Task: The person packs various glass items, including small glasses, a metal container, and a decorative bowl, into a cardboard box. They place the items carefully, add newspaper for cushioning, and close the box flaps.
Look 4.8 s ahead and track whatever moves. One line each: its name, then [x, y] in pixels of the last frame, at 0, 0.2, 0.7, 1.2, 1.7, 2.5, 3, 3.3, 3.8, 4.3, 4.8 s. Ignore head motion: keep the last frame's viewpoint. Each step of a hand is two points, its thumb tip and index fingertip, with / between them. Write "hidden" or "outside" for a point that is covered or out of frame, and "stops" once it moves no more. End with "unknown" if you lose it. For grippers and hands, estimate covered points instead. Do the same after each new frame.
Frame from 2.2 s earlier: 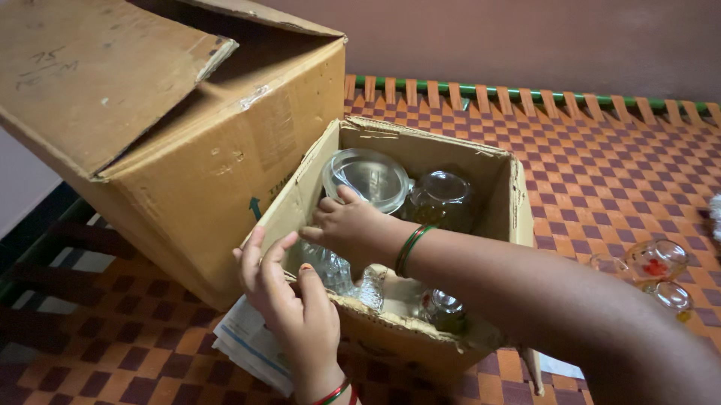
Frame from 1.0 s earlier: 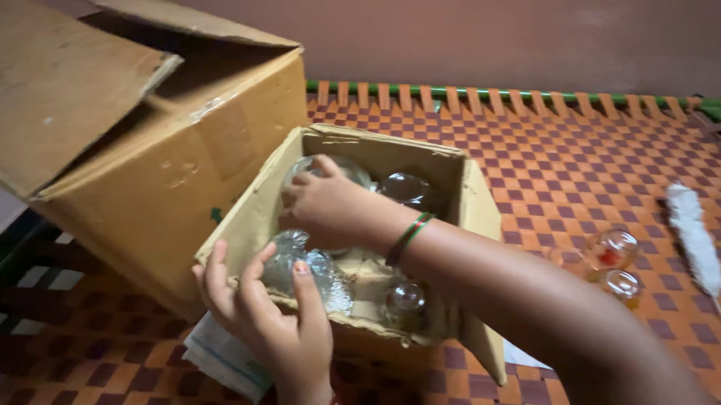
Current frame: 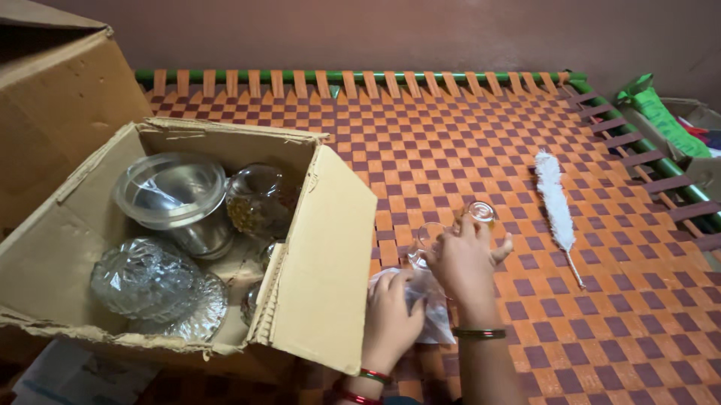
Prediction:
plain clear glass: [421, 250] [421, 250] [428, 217] [442, 248] [436, 270] [195, 259] hidden hidden hidden hidden [233, 260]
left hand: [422, 298]/[410, 274] [418, 295]/[408, 273] [425, 284]/[402, 260] [452, 293]/[409, 247] [460, 315]/[429, 284] [145, 307]/[114, 300] [128, 307]/[120, 287] [133, 306]/[122, 287] [134, 308]/[121, 289] [152, 312]/[136, 300] [441, 338]/[447, 314]
right hand: [427, 251]/[441, 248] [442, 250]/[439, 255] [449, 226]/[449, 223] [485, 232]/[478, 222] [460, 317]/[461, 232] [240, 264]/[188, 235] [249, 270]/[236, 267] [240, 265]/[240, 262] [230, 277]/[231, 274] [248, 281]/[242, 277] [402, 203]/[407, 169]

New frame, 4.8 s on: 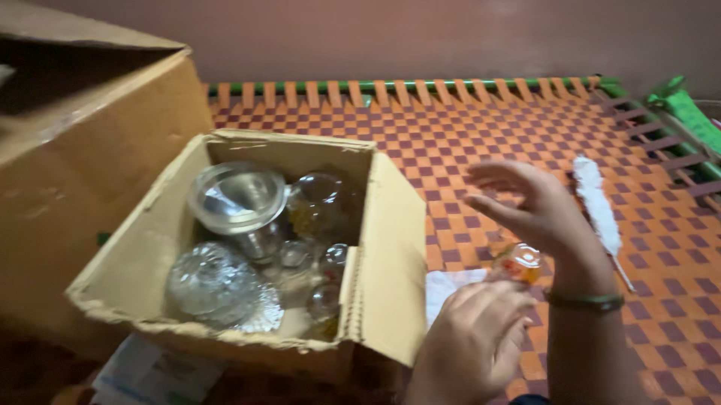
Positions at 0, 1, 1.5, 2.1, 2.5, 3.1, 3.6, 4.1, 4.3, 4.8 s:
flower-printed glass: [518, 266] [454, 280] [429, 263] [429, 264] [432, 265] [435, 267] [447, 270] [444, 270] [445, 272] [465, 281]
flower-printed glass: [525, 227] [525, 227] [525, 227] [525, 227] [525, 227] [525, 227] [525, 227] [525, 227] [525, 227] [536, 241]
white tissue paper: [447, 288] [447, 288] [487, 312] [479, 270] [471, 266] [472, 269] [465, 270] [466, 271] [463, 271] [479, 275]
left hand: [519, 332]/[524, 308] [478, 300]/[447, 263] [437, 273]/[443, 257] [413, 261]/[419, 256] [432, 270]/[433, 259] [414, 262]/[436, 256] [439, 272]/[446, 258] [437, 273]/[425, 254] [446, 274]/[433, 259] [492, 303]/[453, 256]
right hand: [465, 204]/[468, 172] [491, 246]/[488, 241] [491, 272]/[471, 271] [471, 290]/[468, 273] [457, 332]/[442, 266] [486, 286]/[491, 265] [470, 338]/[450, 269] [499, 300]/[483, 272] [518, 240]/[550, 212] [505, 238]/[547, 222]

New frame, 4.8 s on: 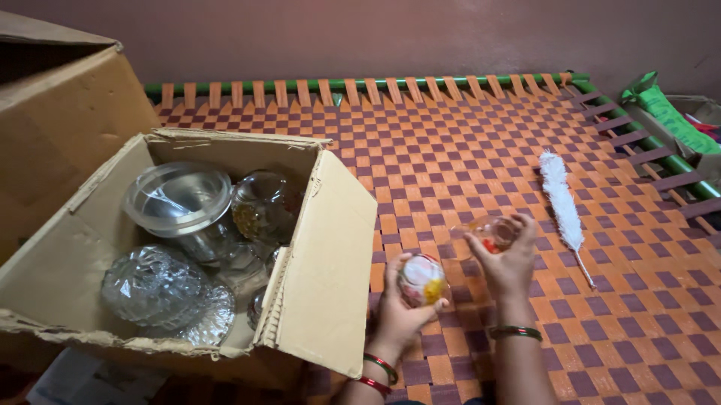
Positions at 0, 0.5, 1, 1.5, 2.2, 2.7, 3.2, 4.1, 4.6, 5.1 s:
flower-printed glass: [421, 280] [493, 319] [168, 273] [66, 329] [77, 320] [103, 314] [137, 294] [197, 320] hidden hidden
flower-printed glass: [489, 237] [525, 226] [411, 233] [161, 295] hidden hidden hidden hidden hidden hidden
white tissue paper: [419, 276] [497, 324] [165, 269] [66, 338] [73, 330] [102, 322] [151, 284] hidden hidden hidden
left hand: [448, 302]/[410, 254] [507, 350]/[480, 286] [228, 303]/[95, 228] [135, 319]/outside [143, 319]/outside [166, 319]/[12, 306] [180, 309]/[60, 295] [7, 397]/[56, 292] [1, 393]/[62, 288] [125, 313]/[90, 290]
right hand: [464, 235]/[507, 217] [505, 226]/[553, 207] [432, 244]/[480, 174] [223, 317]/[188, 264] [270, 320]/[233, 299] [274, 324]/[247, 304] [163, 328]/[68, 240] [219, 329]/[166, 333] [202, 339]/[200, 333] [199, 337]/[165, 336]

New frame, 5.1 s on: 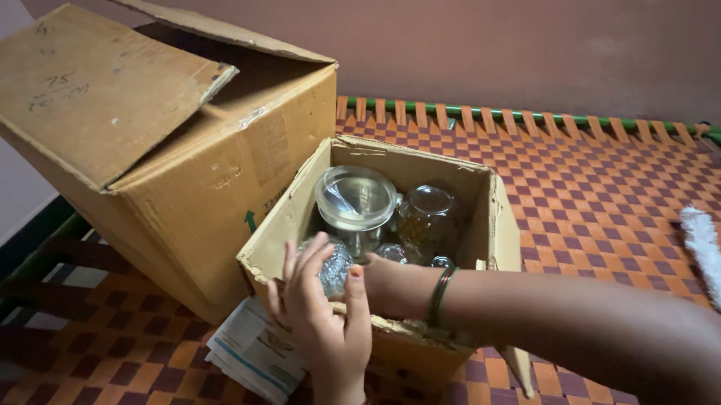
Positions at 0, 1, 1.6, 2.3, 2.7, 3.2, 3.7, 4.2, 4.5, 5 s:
small cardboard box: [381, 261] [385, 256] [418, 256] [510, 252] stops
white fluffy cleaning brush: [703, 250] [703, 250] [704, 297] [607, 164] [428, 198] [435, 207] [466, 205] hidden hidden hidden
folded newspaper: [255, 351] [255, 351] [255, 351] [246, 328] [251, 323] [241, 366] [379, 314] [447, 270] [512, 275] [482, 191]
left hand: [355, 272]/[328, 248] [282, 280]/[240, 268] [375, 275]/[299, 258] [337, 284]/[307, 279] [326, 289]/[314, 282] [309, 314]/[315, 301] [294, 300]/[292, 285] [376, 276]/[313, 248] [459, 337]/[413, 238] [388, 169]/[373, 121]
right hand: [352, 311]/[325, 304] [572, 266]/[605, 259] [675, 325]/[709, 337] [643, 239]/[658, 217] [493, 225]/[490, 205] [478, 244]/[484, 230] [492, 326]/[442, 243] [494, 267]/[488, 242] [526, 207]/[501, 206] [576, 134]/[595, 104]

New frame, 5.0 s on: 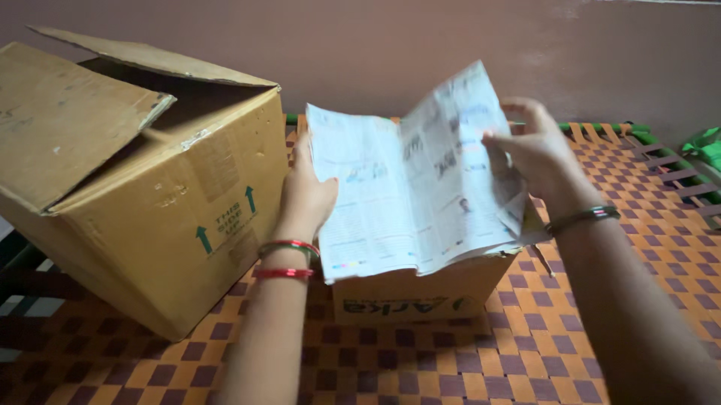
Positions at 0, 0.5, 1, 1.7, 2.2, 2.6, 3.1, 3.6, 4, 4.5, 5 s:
small cardboard box: [415, 242] [415, 242] [415, 242] [415, 242] [409, 234] [405, 233] [439, 239] [468, 232] [459, 232] [452, 238] [459, 237]
folded newspaper: [411, 189] [406, 197] [409, 192] [399, 204] [399, 204] [399, 204] [399, 204] [399, 204] hidden hidden hidden
left hand: [331, 177]/[315, 136] [353, 186]/[342, 179] [400, 224]/[381, 162] [375, 167]/[351, 148] [331, 255]/[330, 271] [319, 251]/[304, 235] [359, 259]/[342, 235] [430, 256]/[409, 236] [502, 265]/[465, 227] [497, 269]/[462, 227] [491, 265]/[459, 231]
right hand: [484, 135]/[498, 109] [472, 164]/[465, 163] [413, 190]/[430, 150] [435, 193]/[450, 162] [550, 247]/[524, 246] [520, 230]/[520, 220] [566, 253]/[561, 235] [544, 246]/[534, 238] [509, 212]/[510, 210] [465, 140]/[490, 132] [516, 158]/[494, 136]

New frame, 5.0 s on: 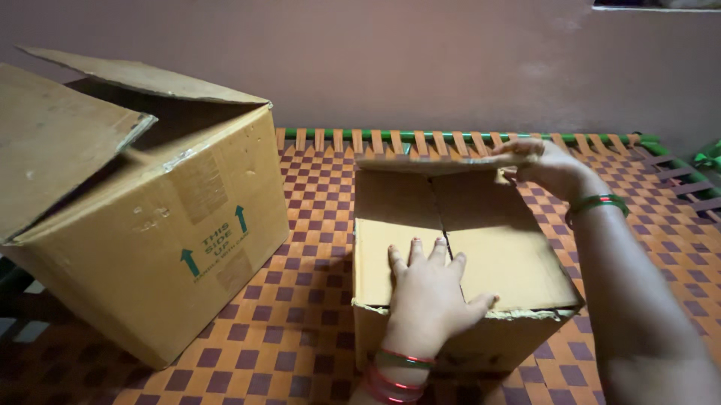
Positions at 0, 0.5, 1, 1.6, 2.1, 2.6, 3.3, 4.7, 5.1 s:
small cardboard box: [456, 264] [448, 264] [467, 266] [589, 267] [565, 247] [419, 184] [374, 166] stops
left hand: [492, 298]/[456, 257] [436, 253]/[407, 233] [393, 275]/[373, 234] [509, 262]/[478, 225] [449, 227]/[441, 222] [386, 261]/[369, 251] [341, 234]/[331, 228] [167, 191]/[147, 162] [87, 212]/[26, 201]
right hand: [520, 175]/[497, 152] [487, 211]/[480, 192] [494, 231]/[499, 195] [621, 266]/[635, 218] [641, 222]/[633, 206] [437, 165]/[473, 154] [353, 241]/[360, 200] [238, 273]/[228, 242] [120, 185]/[163, 182]

